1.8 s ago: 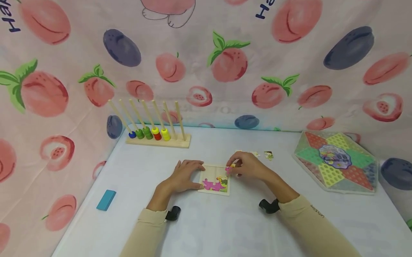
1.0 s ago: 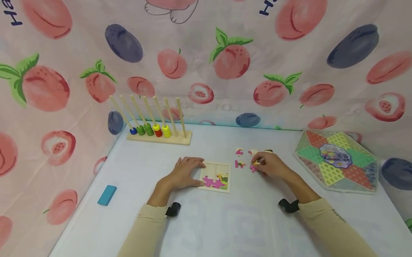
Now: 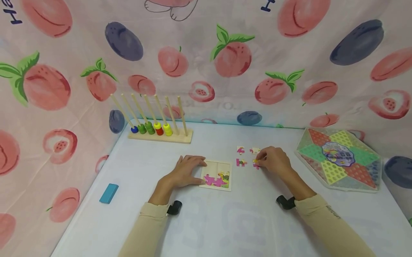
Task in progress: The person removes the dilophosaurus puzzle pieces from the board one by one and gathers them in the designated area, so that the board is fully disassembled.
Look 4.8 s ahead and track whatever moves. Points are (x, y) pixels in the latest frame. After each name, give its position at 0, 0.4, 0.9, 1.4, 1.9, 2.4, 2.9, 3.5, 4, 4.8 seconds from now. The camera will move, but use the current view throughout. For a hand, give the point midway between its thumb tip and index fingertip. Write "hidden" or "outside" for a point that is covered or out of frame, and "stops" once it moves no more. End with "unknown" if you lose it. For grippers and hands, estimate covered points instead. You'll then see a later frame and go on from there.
yellow and green puzzle piece: (224, 176) (224, 176) (224, 176) (224, 176) (223, 176) (224, 176) (225, 174) (226, 174) (226, 172) (257, 160)
right hand: (258, 162) (258, 161) (245, 161) (223, 172) (222, 175) (222, 176) (223, 177) (222, 179) (222, 177) (251, 163)

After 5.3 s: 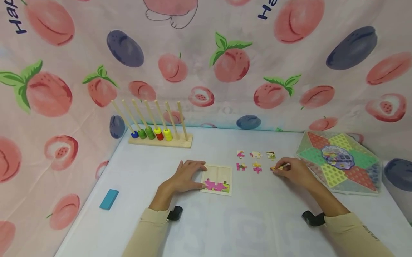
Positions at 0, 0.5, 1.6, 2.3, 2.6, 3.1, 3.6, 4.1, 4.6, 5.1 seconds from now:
right hand: (274, 170) (272, 168) (274, 167) (271, 165) (267, 166) (248, 171) (219, 176) (211, 183) stops

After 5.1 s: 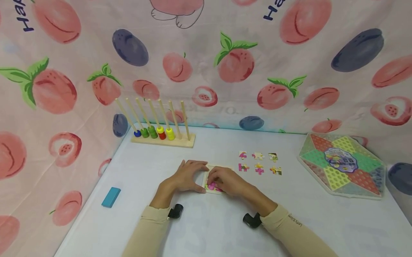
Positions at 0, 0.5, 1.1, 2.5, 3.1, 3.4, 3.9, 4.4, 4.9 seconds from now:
pink corner puzzle piece with green edge: (211, 186) (211, 184) (219, 176) (243, 181) stops
right hand: (212, 184) (212, 185) (218, 175) (243, 180) (244, 180) (240, 177) (225, 179) (218, 184) (217, 188)

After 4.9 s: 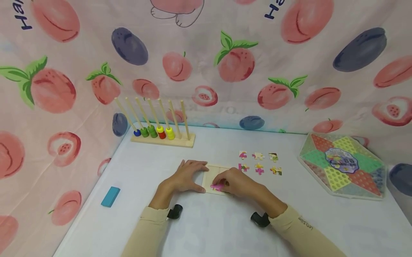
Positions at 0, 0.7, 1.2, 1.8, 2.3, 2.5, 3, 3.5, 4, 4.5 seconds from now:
mostly pink puzzle piece: (218, 187) (219, 187) (219, 187) (220, 186) (229, 174) (243, 167) (263, 169) (262, 181) stops
right hand: (217, 188) (217, 190) (218, 191) (217, 188) (224, 177) (238, 168) (263, 171) (261, 181) stops

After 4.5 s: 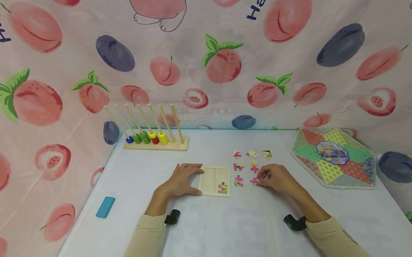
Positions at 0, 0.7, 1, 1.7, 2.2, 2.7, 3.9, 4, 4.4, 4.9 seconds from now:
green and pink corner puzzle piece: (223, 188) (223, 188) (223, 188) (223, 188) (224, 188) (225, 187) (225, 187) (225, 186) (237, 171) (267, 164)
right hand: (259, 180) (251, 176) (238, 177) (222, 187) (222, 190) (223, 192) (221, 191) (221, 190) (234, 174) (261, 167)

